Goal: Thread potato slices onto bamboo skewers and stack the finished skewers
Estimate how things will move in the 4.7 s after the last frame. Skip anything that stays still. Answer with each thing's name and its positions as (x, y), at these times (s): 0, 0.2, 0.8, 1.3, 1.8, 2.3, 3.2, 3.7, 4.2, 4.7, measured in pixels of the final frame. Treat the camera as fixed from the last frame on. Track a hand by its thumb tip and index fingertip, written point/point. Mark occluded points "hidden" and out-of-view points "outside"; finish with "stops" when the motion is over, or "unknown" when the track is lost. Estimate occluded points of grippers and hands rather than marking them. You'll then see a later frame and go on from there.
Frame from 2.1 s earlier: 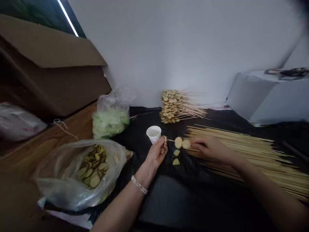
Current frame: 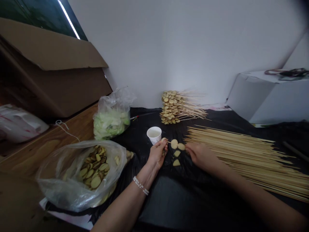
bamboo skewer with round potato slices: (178, 145) (178, 147) (178, 147) (177, 144) (184, 128) (187, 106) (176, 94) hidden hidden hidden
round potato slice: (164, 140) (165, 141) (167, 142) (167, 140) (174, 124) (179, 103) hidden hidden hidden hidden
left hand: (168, 140)/(167, 141) (169, 140)/(168, 141) (172, 141)/(171, 143) (172, 141)/(170, 142) (170, 141)/(171, 140) (170, 143)/(171, 141) (169, 141)/(170, 140) (168, 140)/(170, 137) (168, 145)/(169, 136) (169, 150)/(171, 136)
right hand: (188, 149)/(188, 155) (187, 151)/(189, 158) (187, 150)/(188, 156) (188, 149)/(187, 152) (199, 135)/(198, 135) (199, 110)/(198, 111) (183, 95)/(181, 96) (198, 125)/(195, 125) (198, 143)/(196, 146) (195, 144)/(194, 145)

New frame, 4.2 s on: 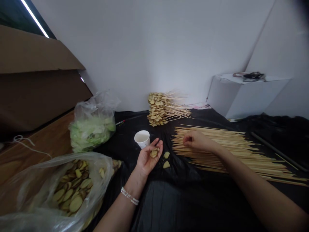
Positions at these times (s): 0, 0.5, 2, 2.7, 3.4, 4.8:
rounded potato slice: hidden hidden hidden hidden (157, 147) (165, 149)
handful of potato slices: (154, 153) (155, 153) (160, 150) (161, 153) (155, 155) (157, 150)
left hand: (156, 149)/(157, 139) (158, 153)/(159, 139) (152, 140)/(165, 140) (161, 145)/(164, 146) (157, 144)/(159, 148) (164, 148)/(161, 146)
right hand: (185, 143)/(184, 146) (182, 144)/(182, 145) (171, 153)/(167, 152) (173, 145)/(169, 147) (171, 148)/(167, 149) (169, 150)/(169, 153)

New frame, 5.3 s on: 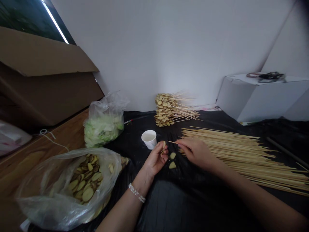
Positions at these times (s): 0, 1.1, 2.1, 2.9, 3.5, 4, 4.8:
left hand: (164, 143)/(163, 144) (167, 144)/(166, 144) (168, 144)/(166, 146) (169, 146)/(168, 149) (170, 146)/(169, 149) (172, 148)/(170, 150) (172, 149)/(169, 150)
right hand: (181, 145)/(175, 145) (181, 147)/(177, 146) (184, 150)/(179, 150) (184, 152)/(180, 154) stops

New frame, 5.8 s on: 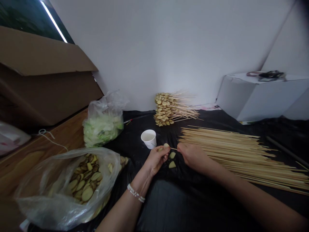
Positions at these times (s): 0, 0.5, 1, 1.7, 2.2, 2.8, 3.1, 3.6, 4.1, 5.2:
bamboo skewer: (176, 150) (175, 151) (175, 149) (177, 140) (176, 143) (178, 145) (178, 146) (178, 146) (177, 148) (176, 149)
rounded potato slice: (167, 147) (170, 149) (167, 147) (175, 140) (174, 143) (176, 145) (176, 145) (176, 146) (175, 147) (174, 149)
left hand: (171, 149)/(168, 151) (175, 151)/(173, 152) (173, 150)/(171, 151) (164, 149)/(168, 141) (167, 146)/(168, 144) (164, 144)/(165, 142) (163, 143)/(163, 142) (162, 144)/(163, 142) (164, 144)/(164, 143) (166, 145)/(166, 145)
right hand: (182, 151)/(180, 154) (178, 151)/(178, 156) (179, 151)/(179, 156) (182, 142)/(182, 147) (182, 144)/(181, 149) (183, 145)/(184, 151) (183, 146)/(185, 152) (183, 147)/(185, 153) (182, 148)/(184, 154) (181, 151)/(182, 156)

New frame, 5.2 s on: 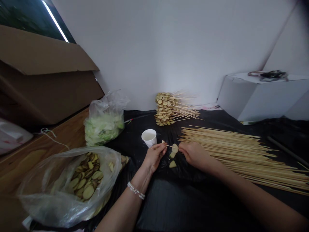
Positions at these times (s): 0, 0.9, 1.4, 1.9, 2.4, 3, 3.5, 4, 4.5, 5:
small potato slice: (163, 142) (162, 141) (163, 141) (163, 142) (163, 142) (165, 143) (166, 143) (166, 143) (171, 146) (171, 144)
left hand: (166, 144)/(166, 144) (164, 142)/(164, 142) (165, 143)/(164, 143) (166, 143)/(165, 143) (167, 144)/(167, 144) (169, 145)/(169, 145) (170, 145)/(170, 147) (169, 146)/(168, 147) (175, 149)/(173, 150) (174, 147)/(172, 150)

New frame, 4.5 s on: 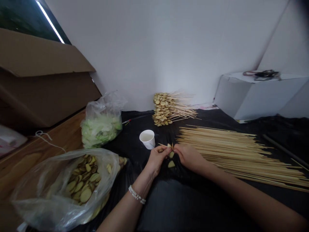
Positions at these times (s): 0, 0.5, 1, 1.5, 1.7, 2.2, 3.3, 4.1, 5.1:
bamboo skewer: (171, 148) (170, 146) (170, 146) (169, 146) (167, 145) (166, 142) (167, 146) stops
rounded potato slice: (172, 146) (172, 146) (172, 146) (170, 144) (167, 142) (165, 140) (168, 145) (164, 143) (168, 146)
small potato slice: (169, 146) (169, 144) (168, 144) (166, 144) (164, 142) (163, 138) (160, 141) (160, 140) (165, 143)
handful of potato slices: hidden (160, 150) (161, 149) (159, 149) (157, 148) (162, 154) (164, 158) (160, 154) (158, 149)
left hand: (173, 149)/(171, 151) (171, 147)/(170, 150) (171, 147)/(168, 149) (170, 146)/(167, 149) (167, 144)/(164, 147) (165, 143)/(168, 140) (171, 150)/(169, 147) (162, 140)/(165, 141) (168, 145)/(166, 149)

